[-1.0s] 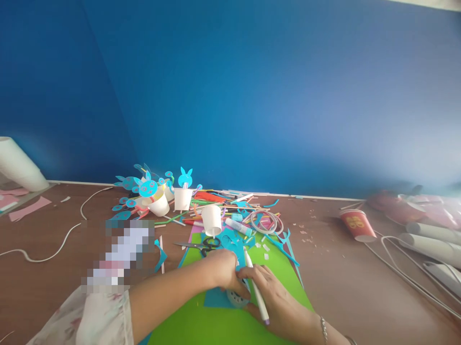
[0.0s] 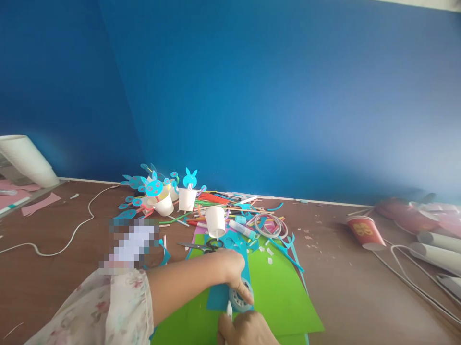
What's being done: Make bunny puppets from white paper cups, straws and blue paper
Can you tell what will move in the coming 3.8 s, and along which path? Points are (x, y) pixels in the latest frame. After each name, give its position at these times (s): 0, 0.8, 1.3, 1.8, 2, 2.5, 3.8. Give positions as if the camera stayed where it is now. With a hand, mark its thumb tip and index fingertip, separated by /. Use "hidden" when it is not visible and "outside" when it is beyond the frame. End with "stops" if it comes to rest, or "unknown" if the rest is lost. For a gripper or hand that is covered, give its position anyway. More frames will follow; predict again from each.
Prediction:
white marker with purple end: (229, 314) (229, 318) (245, 326) (267, 337) (276, 329) (276, 298) (282, 277)

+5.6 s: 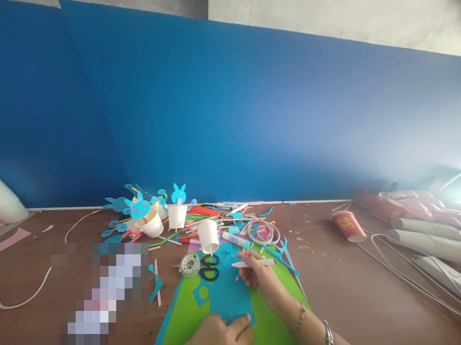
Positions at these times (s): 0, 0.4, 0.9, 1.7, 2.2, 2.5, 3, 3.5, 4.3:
white marker with purple end: (254, 263) (254, 264) (250, 275) (246, 276) (249, 273) (249, 274) (250, 274) (250, 275) (248, 279)
clear tape roll: (190, 265) (190, 265) (190, 265) (190, 262) (219, 298) (210, 292) (216, 291) stops
right hand: (240, 253)/(239, 260) (243, 250)/(243, 265) (234, 266)/(240, 279) (232, 266)/(233, 279) (244, 252)/(231, 261) (244, 253)/(232, 264) (244, 253)/(232, 265) (243, 255)/(232, 268) (242, 260)/(229, 274)

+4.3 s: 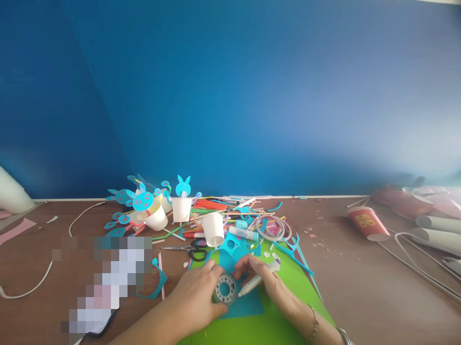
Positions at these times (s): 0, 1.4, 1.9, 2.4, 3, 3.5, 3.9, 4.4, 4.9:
white marker with purple end: (259, 279) (251, 286) (248, 289) (246, 287) (239, 303) (228, 282) (228, 267) (243, 283) (252, 260)
left hand: (223, 311)/(225, 285) (229, 311)/(224, 285) (228, 312)/(223, 286) (227, 311)/(222, 286) (219, 302)/(220, 285) (228, 312)/(223, 280) (229, 317)/(222, 280) (229, 315)/(223, 281) (226, 309)/(225, 279)
right hand: (251, 258)/(237, 272) (235, 284)/(241, 287) (237, 288)/(239, 291) (235, 288)/(238, 291) (230, 298)/(227, 294) (228, 286)/(228, 285) (229, 281)/(233, 282) (230, 285)/(234, 288) (245, 251)/(250, 263)

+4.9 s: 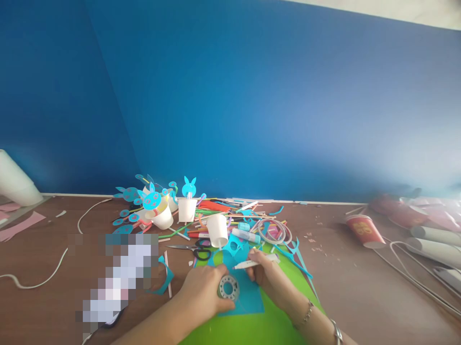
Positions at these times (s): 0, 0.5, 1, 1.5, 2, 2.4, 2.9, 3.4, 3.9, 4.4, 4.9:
white marker with purple end: (256, 262) (255, 264) (255, 265) (258, 272) (257, 305) (252, 313) (249, 312) (252, 321) (243, 290) (230, 287) (250, 318)
clear tape roll: (228, 287) (227, 304) (226, 308) (228, 310) (229, 316) (231, 323) (231, 326) (231, 324) (232, 321) (227, 319) (230, 314)
left hand: (230, 307)/(228, 279) (231, 324)/(227, 294) (230, 326)/(227, 296) (231, 331)/(227, 299) (227, 335)/(225, 299) (229, 340)/(226, 298) (224, 340)/(226, 299) (223, 335)/(225, 300) (225, 334)/(224, 305) (227, 329)/(225, 304) (229, 326)/(227, 299)
right hand: (248, 253)/(253, 265) (247, 256)/(250, 267) (246, 257)/(250, 269) (249, 258)/(252, 271) (252, 300)/(254, 305) (252, 305)/(252, 311) (248, 299)/(245, 310) (242, 310)/(242, 317) (241, 297)/(239, 297) (233, 299)/(238, 298) (246, 313)/(239, 319)

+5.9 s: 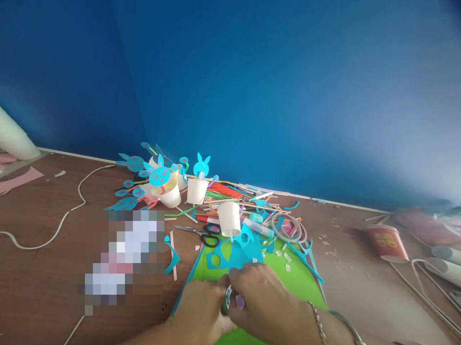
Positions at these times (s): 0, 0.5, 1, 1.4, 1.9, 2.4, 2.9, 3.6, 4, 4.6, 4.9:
white marker with purple end: (239, 301) (243, 279) (268, 250) (280, 251) (277, 255) (281, 256) (280, 259) (256, 248) (293, 240) (274, 260) (285, 251)
clear tape roll: (229, 300) (235, 301) (231, 292) (204, 253) (202, 250) stops
blue paper sheet with cutouts: (242, 261) (242, 261) (242, 261) (242, 261) (242, 261) (242, 261) (245, 277) (248, 282) (256, 287) (262, 293) (256, 290)
white paper cup with straw: (229, 218) (229, 218) (229, 218) (229, 218) (229, 218) (229, 218) (229, 218) (229, 218) (240, 222) (235, 222) (235, 222)
left hand: (236, 315)/(230, 293) (240, 325)/(229, 291) (234, 305)/(231, 277) (204, 261)/(207, 240) (200, 263)/(209, 235) (227, 276)/(228, 248) (226, 299)/(237, 284) (226, 284)/(233, 271) (230, 274)/(246, 261) (221, 281)/(246, 283) (232, 282)/(259, 271)
right hand: (238, 297)/(237, 298) (243, 287)/(243, 291) (265, 242)/(271, 252) (275, 240)/(270, 248) (274, 242)/(262, 250) (278, 244)/(268, 251) (278, 245)/(267, 253) (257, 254)/(245, 235) (283, 234)/(276, 226) (263, 251)/(257, 244) (282, 240)/(268, 245)

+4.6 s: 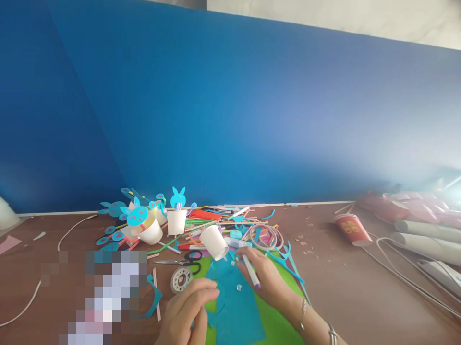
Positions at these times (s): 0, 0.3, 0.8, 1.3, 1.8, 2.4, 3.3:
white marker with purple end: (251, 270) (258, 258) (257, 270) (257, 273) (256, 274) (255, 273) (253, 269)
left hand: (198, 303)/(219, 297) (219, 308)/(242, 287) (215, 297)/(234, 290) stops
right hand: (240, 264)/(235, 259) (253, 248)/(245, 257) (240, 269)/(249, 273) (241, 272)/(249, 277) (241, 273)/(249, 278) (240, 270)/(247, 276) (237, 262)/(245, 271)

